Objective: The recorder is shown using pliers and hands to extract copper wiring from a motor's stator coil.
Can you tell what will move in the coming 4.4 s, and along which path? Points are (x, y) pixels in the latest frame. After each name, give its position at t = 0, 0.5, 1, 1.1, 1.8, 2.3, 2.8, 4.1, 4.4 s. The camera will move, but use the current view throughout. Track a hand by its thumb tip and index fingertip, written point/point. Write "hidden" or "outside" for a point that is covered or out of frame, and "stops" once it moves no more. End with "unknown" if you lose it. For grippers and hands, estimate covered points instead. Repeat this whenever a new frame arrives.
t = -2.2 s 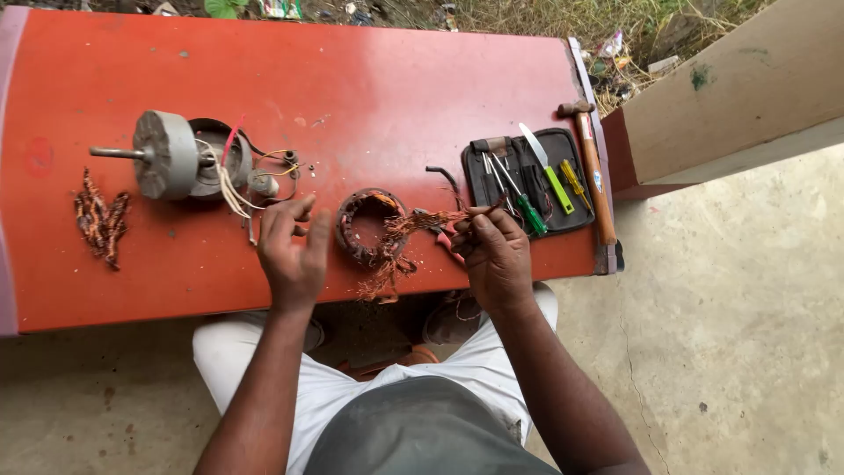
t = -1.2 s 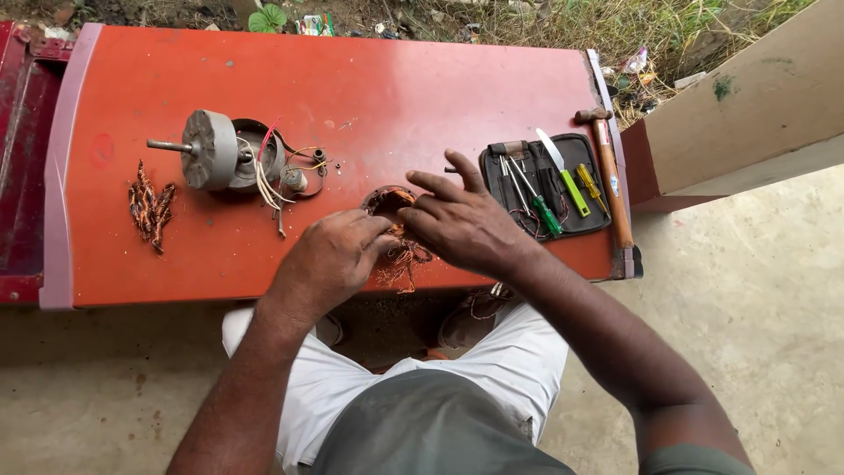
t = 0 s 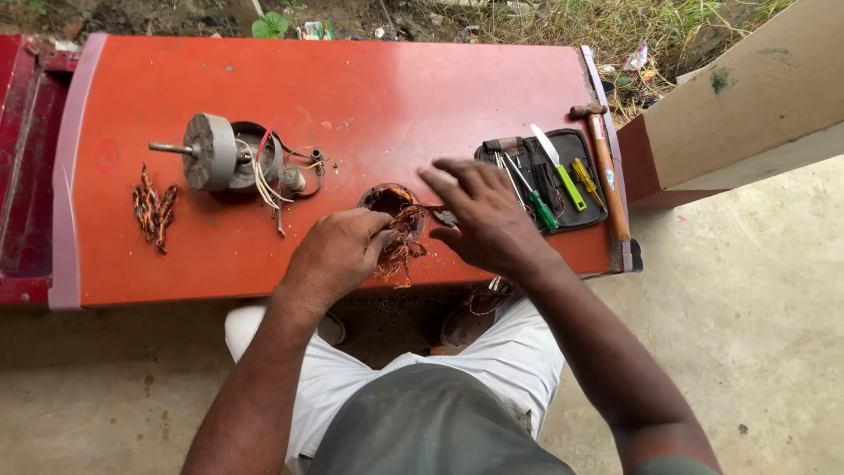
copper wire bundle: (409, 220) (409, 237) (403, 244) (402, 241) (388, 239) (380, 246) (384, 260) (399, 293) (404, 283)
left hand: (395, 232)/(390, 226) (387, 248)/(393, 234) (387, 246)/(384, 242) (381, 238)/(382, 231) (382, 217)/(385, 206) (362, 258)/(375, 216) (380, 278)/(375, 243) (371, 280)/(384, 265) (380, 274)/(391, 260)
right hand: (431, 230)/(422, 170) (435, 231)/(425, 216) (424, 240)/(413, 219) (423, 237)/(411, 209) (402, 239)/(394, 203) (397, 258)/(383, 230) (402, 277)/(393, 247) (419, 323)/(425, 249) (419, 303)/(419, 270)

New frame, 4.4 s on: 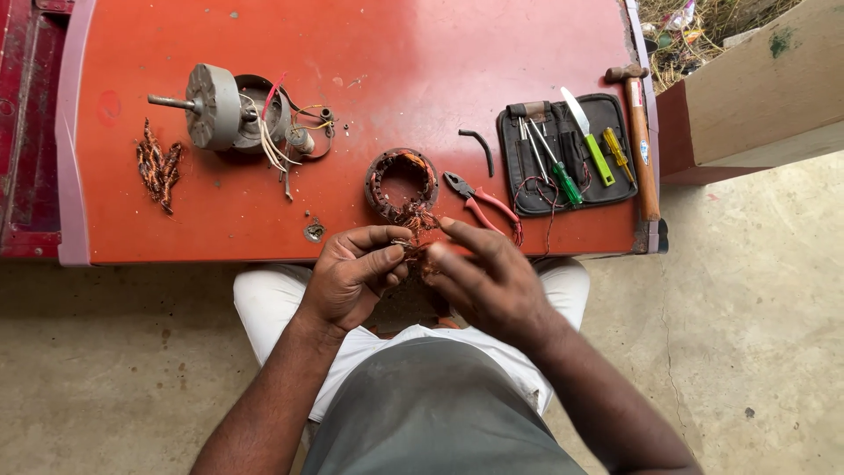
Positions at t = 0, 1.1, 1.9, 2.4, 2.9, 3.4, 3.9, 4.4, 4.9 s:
copper wire bundle: (417, 259) (428, 249) (429, 273) (421, 289) (305, 240) (183, 174) (186, 176) stops
left hand: (393, 248)/(404, 233) (409, 256)/(408, 242) (425, 285)/(426, 274) (407, 292)/(411, 280) (304, 252)/(302, 250) (191, 179)/(181, 179) (204, 186)/(173, 177) (206, 194)/(197, 185) (204, 198)/(189, 187)
right hand: (432, 281)/(434, 246) (434, 290)/(455, 206) (438, 283)/(428, 275) (427, 302)/(430, 290) (430, 278)/(416, 262) (392, 288)/(387, 281) (251, 232)/(236, 193) (233, 194)/(204, 164) (243, 197)/(215, 162)

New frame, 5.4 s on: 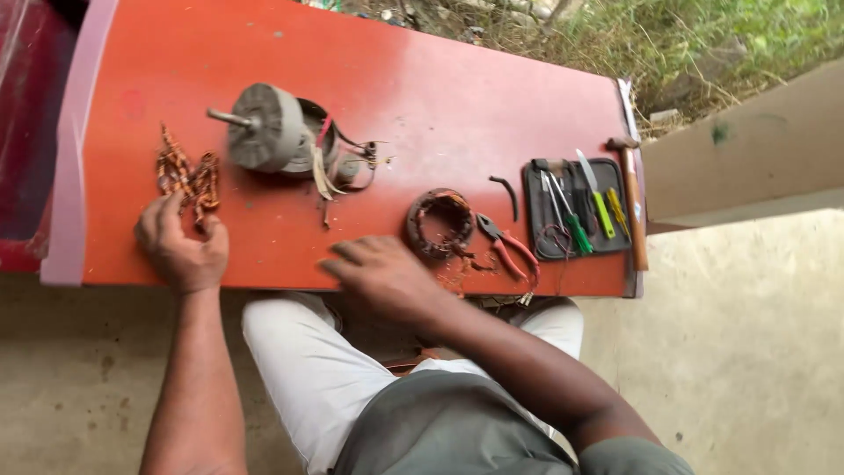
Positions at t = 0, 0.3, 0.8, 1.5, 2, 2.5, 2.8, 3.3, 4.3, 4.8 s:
ring-shaped motor stator: (439, 224) (439, 224) (439, 224) (452, 216) (441, 218) (443, 213) (455, 211) stops
copper wire bundle: (458, 268) (458, 268) (474, 264) (458, 271) (458, 271) (444, 280) (440, 271) (443, 269) stops
left hand: (207, 220)/(182, 198) (284, 247)/(272, 236) (458, 244)/(467, 233) (455, 201)/(446, 207) (430, 192)/(414, 197) (445, 208)/(419, 191) (463, 206)/(437, 170) (466, 192)/(439, 205) stops
right hand: (344, 287)/(324, 263) (512, 235)/(504, 221) (481, 281)/(475, 268) (506, 283)/(488, 261) (454, 231)/(452, 227) (456, 243)/(450, 236) (454, 248)/(449, 238) (457, 242)/(456, 236) (453, 240)/(452, 242) (450, 238)/(453, 247)

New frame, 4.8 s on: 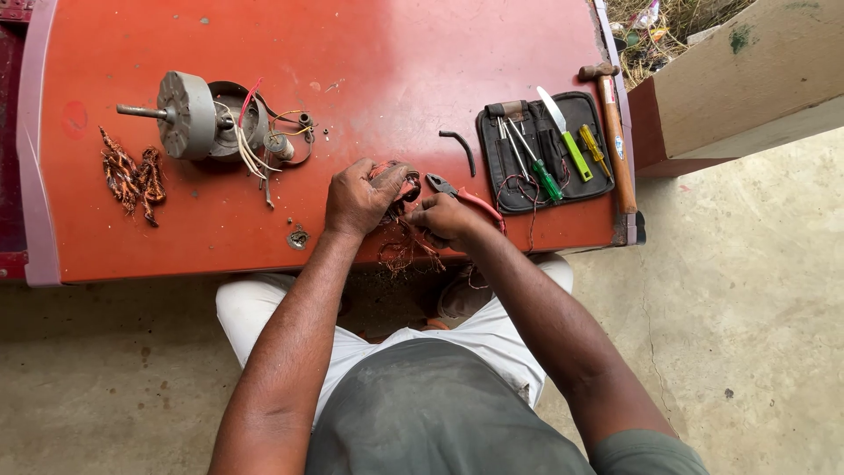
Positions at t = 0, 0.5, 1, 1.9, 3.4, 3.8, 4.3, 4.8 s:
ring-shaped motor stator: (394, 191) (392, 189) (397, 194) (372, 179) (369, 200) stops
copper wire bundle: (405, 245) (398, 243) (405, 245) (418, 228) (363, 215) (356, 218) (380, 240) (407, 265)
left hand: (405, 169)/(375, 188) (401, 166)/(373, 187) (398, 164)/(381, 179) (358, 143)/(363, 161) (359, 212)/(368, 209) (362, 224)/(363, 213) (372, 249)/(382, 232) (397, 268)/(395, 240)
right hand: (407, 216)/(411, 225) (404, 212)/(410, 220) (412, 223)/(419, 225) (441, 246)/(447, 256) (387, 247)/(384, 223) (386, 250)/(380, 233) (402, 277)/(392, 260) (427, 279)/(419, 270)

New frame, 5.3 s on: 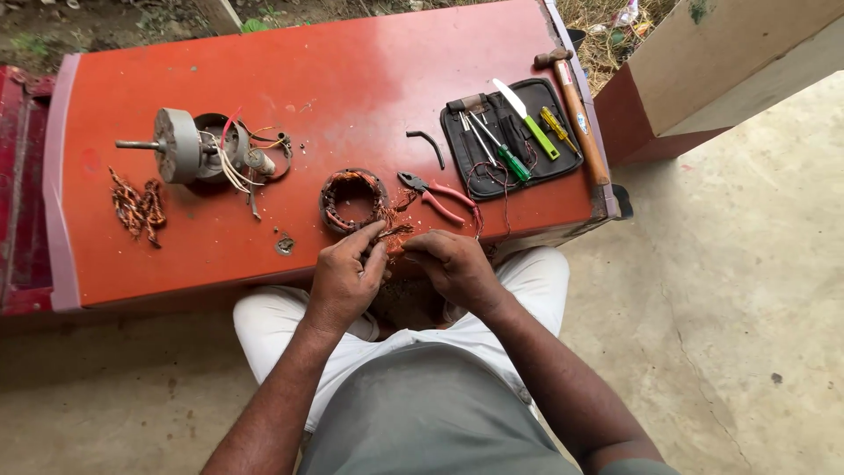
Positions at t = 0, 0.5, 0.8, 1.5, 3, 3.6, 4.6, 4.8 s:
left hand: (383, 244)/(383, 222) (396, 250)/(397, 239) (405, 265)/(399, 231) (391, 251)/(395, 239) (381, 248)/(384, 238) (388, 265)/(387, 235) (386, 267)/(381, 243) (377, 259)/(373, 249)
right hand: (412, 256)/(407, 246) (410, 259)/(414, 246) (412, 257)/(417, 250) (417, 241)/(410, 243) (398, 264)/(401, 247) (406, 259)/(400, 236) (401, 258)/(400, 267) (394, 265)/(394, 258)

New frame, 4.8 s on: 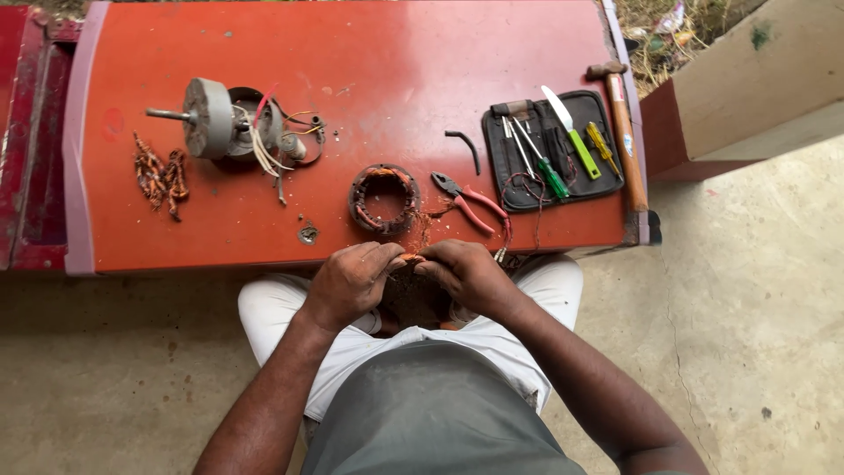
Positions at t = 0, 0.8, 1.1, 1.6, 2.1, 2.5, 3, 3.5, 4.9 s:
ring-shaped motor stator: (384, 199) (384, 199) (384, 199) (384, 199) (384, 199) (367, 200) (381, 190) (383, 188) (339, 187)
copper wire bundle: (410, 259) (272, 258) (221, 232) (177, 201) (138, 174) stops
copper wire bundle: (429, 222) (429, 222) (429, 222) (429, 222) (429, 222) (429, 222) (401, 249) stops
left hand: (402, 263)/(399, 251) (266, 271)/(265, 269) (201, 251)/(204, 243) (183, 202)/(159, 199) (310, 210)/(292, 190) (351, 193)/(341, 181) (395, 193)/(364, 154) (399, 186)/(375, 163) (376, 186)/(393, 203)
right hand: (418, 270)/(418, 262) (294, 253)/(287, 241) (241, 224)/(249, 226) (309, 286)/(311, 273) (377, 290)/(377, 279) (409, 233)/(411, 222) (404, 228)/(409, 227) (396, 223)/(402, 233) (398, 221)/(388, 226)

